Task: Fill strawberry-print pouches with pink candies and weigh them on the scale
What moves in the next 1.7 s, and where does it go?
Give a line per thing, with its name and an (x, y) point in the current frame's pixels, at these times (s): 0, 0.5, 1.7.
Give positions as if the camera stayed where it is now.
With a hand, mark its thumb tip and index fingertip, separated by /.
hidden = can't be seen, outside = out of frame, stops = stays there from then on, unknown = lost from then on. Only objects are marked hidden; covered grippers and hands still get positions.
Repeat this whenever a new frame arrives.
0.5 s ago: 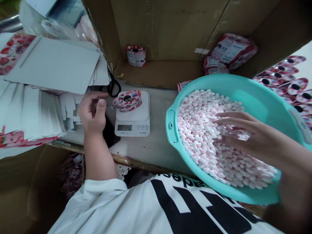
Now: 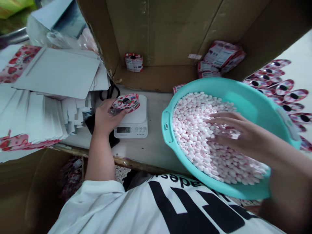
strawberry-print pouch: (126, 103) (214, 105) (218, 109)
left hand: (127, 110)/(120, 99) (199, 104)/(206, 97) (200, 103)/(211, 106)
right hand: (213, 135)/(206, 125) (216, 139)/(209, 124) (222, 140)/(212, 122)

